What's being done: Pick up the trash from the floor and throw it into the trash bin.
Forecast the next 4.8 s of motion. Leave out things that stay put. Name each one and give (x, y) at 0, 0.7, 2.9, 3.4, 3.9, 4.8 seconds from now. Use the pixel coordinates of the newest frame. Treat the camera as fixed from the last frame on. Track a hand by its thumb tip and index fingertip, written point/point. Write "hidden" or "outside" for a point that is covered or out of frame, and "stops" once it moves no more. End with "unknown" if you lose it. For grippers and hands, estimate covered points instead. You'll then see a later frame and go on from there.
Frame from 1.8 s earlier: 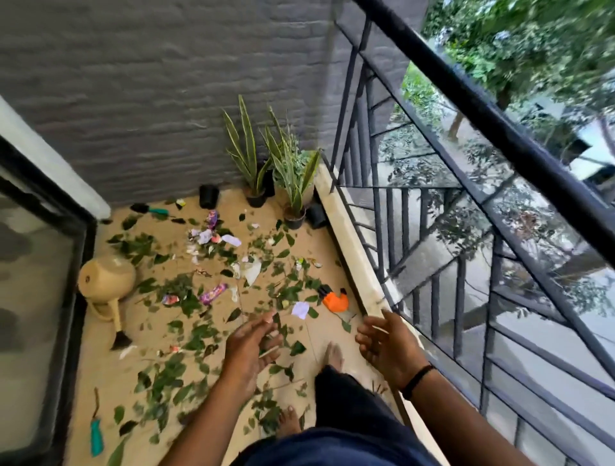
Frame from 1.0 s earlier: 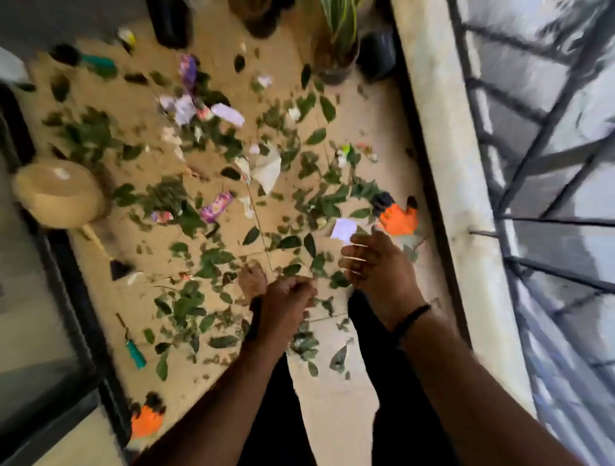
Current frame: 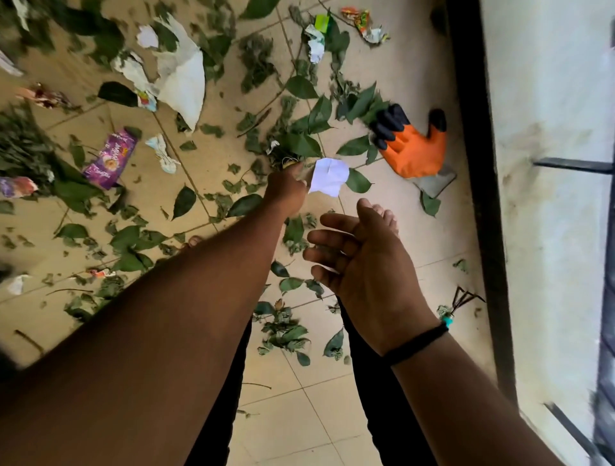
pale lavender paper piece: (329, 177) (329, 177) hidden hidden (327, 225) (315, 235)
left hand: (300, 183)/(300, 165) (301, 190)/(292, 178) (275, 175)/(274, 172) (265, 145)/(267, 144) (231, 140)/(224, 127) (237, 185)/(232, 185)
right hand: (356, 203)/(320, 222) (336, 206)/(305, 230) unknown

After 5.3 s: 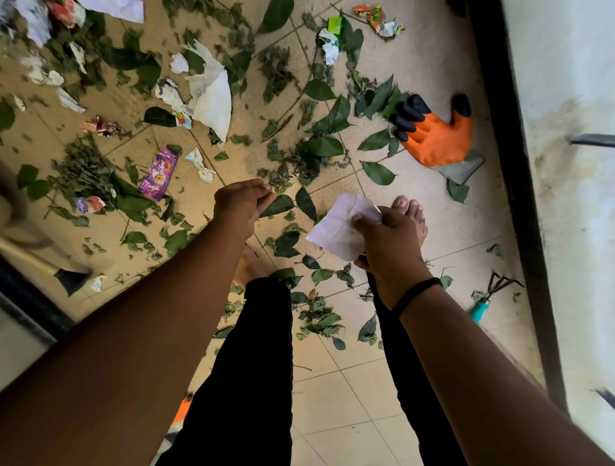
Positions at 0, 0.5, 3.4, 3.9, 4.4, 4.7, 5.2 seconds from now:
pale lavender paper piece: (341, 227) (339, 224) hidden (329, 208) (333, 210) (361, 196) (373, 195)
left hand: (272, 194)/(269, 189) (303, 172)/(290, 181) unknown

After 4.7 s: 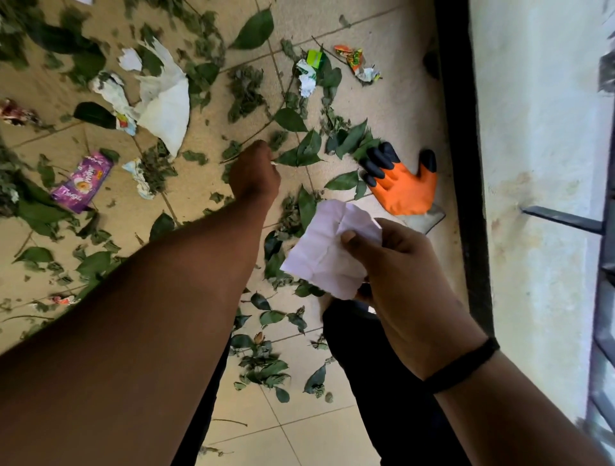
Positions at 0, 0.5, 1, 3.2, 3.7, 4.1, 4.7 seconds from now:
pale lavender paper piece: (329, 249) (342, 247) (287, 313) (338, 282) (349, 239) (347, 219) (315, 241)
crumpled white and green wrapper: (307, 79) (307, 79) (307, 79) (307, 79) (307, 79) (308, 64) (264, 130)
left hand: (269, 167)/(267, 155) (268, 179)/(266, 179) (242, 228)/(239, 226) (341, 271)/(338, 267) (349, 215)/(355, 207) (306, 91)/(317, 88) (285, 150)/(284, 146)
right hand: (348, 236)/(334, 232) (355, 240)/(343, 226) (319, 301)/(294, 284) (336, 273)/(331, 243) (354, 249)/(351, 225) (349, 226)/(345, 205) (321, 241)/(315, 223)

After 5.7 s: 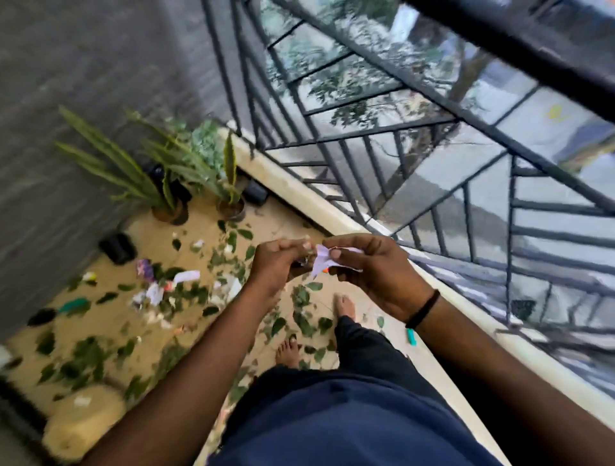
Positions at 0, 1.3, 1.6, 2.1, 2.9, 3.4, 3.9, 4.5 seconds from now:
pale lavender paper piece: (324, 259) outside outside outside outside outside outside outside
crumpled white and green wrapper: (307, 259) outside outside outside outside outside hidden hidden
left hand: (309, 250)/(315, 251) outside outside outside outside outside outside outside
right hand: (338, 258)/(328, 251) outside outside outside outside outside outside outside

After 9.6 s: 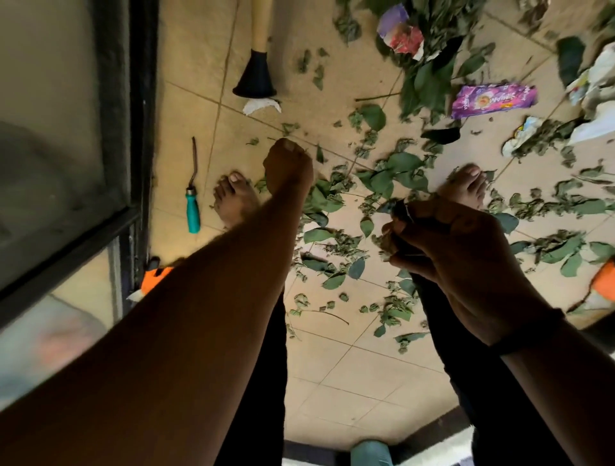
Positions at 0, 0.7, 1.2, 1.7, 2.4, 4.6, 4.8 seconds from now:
white paper scrap: (261, 105) (283, 117) (368, 137) (428, 140) (373, 124) (553, 185) (612, 183)
crumpled purple and red wrapper: (401, 32) (401, 32) (401, 32) (401, 32) (401, 32) (422, 44) (468, 69)
tiny white and dark scrap: (304, 149) (289, 142) (340, 171) hidden hidden hidden hidden
left hand: (294, 146)/(292, 147) (286, 130)/(260, 133) (345, 169)/(346, 171) (442, 239)/(455, 230) (368, 139)/(356, 136) (410, 50)/(380, 43) (459, 67)/(431, 50)
right hand: (399, 223)/(392, 213) (405, 230)/(397, 223) (440, 237)/(439, 236) (450, 216)/(447, 232) (458, 214)/(447, 213) (529, 165)/(523, 199) (610, 156)/(570, 179)

